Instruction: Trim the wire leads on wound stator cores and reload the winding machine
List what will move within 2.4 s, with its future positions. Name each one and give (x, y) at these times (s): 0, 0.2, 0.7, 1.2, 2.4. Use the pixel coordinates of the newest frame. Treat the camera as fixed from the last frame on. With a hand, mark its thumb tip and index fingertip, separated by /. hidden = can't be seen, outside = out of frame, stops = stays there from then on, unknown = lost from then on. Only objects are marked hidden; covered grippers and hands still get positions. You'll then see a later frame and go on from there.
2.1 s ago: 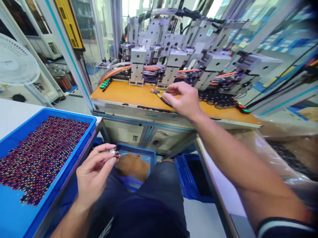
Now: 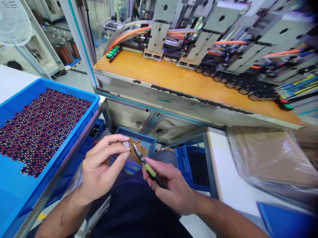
wound stator core with copper leads: (127, 145) (125, 144) (124, 148) (129, 154) (130, 156)
black and yellow cutting pliers: (149, 169) (151, 168) (158, 173) (157, 177) (155, 174)
left hand: (125, 155)/(130, 151) (125, 155)/(128, 148) (121, 158)/(127, 153) (123, 162)/(129, 159) (121, 166)/(125, 155)
right hand: (150, 183)/(138, 158) (151, 183)/(138, 158) (165, 195)/(155, 160) (169, 200)/(156, 165) (162, 198)/(141, 167)

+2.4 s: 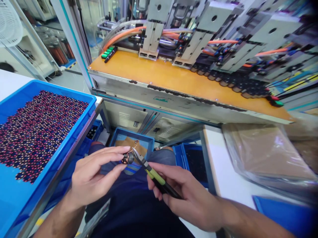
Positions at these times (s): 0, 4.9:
left hand: (120, 168)/(123, 157) outside
right hand: (162, 198)/(139, 168) outside

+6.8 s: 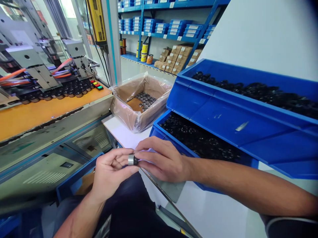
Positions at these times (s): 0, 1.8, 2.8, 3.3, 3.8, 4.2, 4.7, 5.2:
bare silver stator core: (131, 160) hidden (111, 164) (100, 155) (125, 157) (134, 159) (130, 162) (133, 164)
black plastic stator end cap: (136, 161) hidden (108, 164) hidden hidden hidden hidden hidden
right hand: (138, 163)/(135, 156) (133, 157)/(129, 150) unknown

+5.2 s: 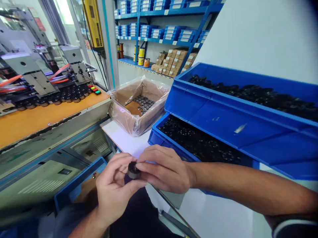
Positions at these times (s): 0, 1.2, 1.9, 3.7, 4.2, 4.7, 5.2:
bare silver stator core: (133, 173) (137, 165) (61, 117) hidden hidden hidden hidden
bare silver stator core: hidden hidden hidden hidden (113, 143) (135, 157) (140, 159)
left hand: (146, 180)/(135, 161) (136, 166)/(138, 159) (70, 121)/(67, 122) unknown
right hand: (142, 175)/(139, 168) (144, 168)/(137, 163) (137, 164)/(132, 150) unknown

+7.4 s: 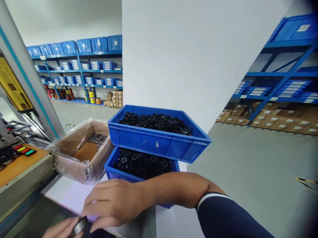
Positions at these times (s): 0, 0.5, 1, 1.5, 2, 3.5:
bare silver stator core: hidden outside outside (82, 237) outside (84, 232)
black plastic stator end cap: (86, 229) outside hidden hidden hidden hidden
black plastic stator end cap: hidden hidden hidden (82, 237) outside (82, 224)

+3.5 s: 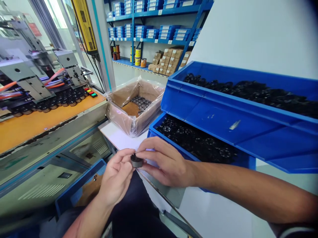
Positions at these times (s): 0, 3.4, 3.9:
right hand: (141, 164)/(137, 158) (179, 137)/(169, 143) unknown

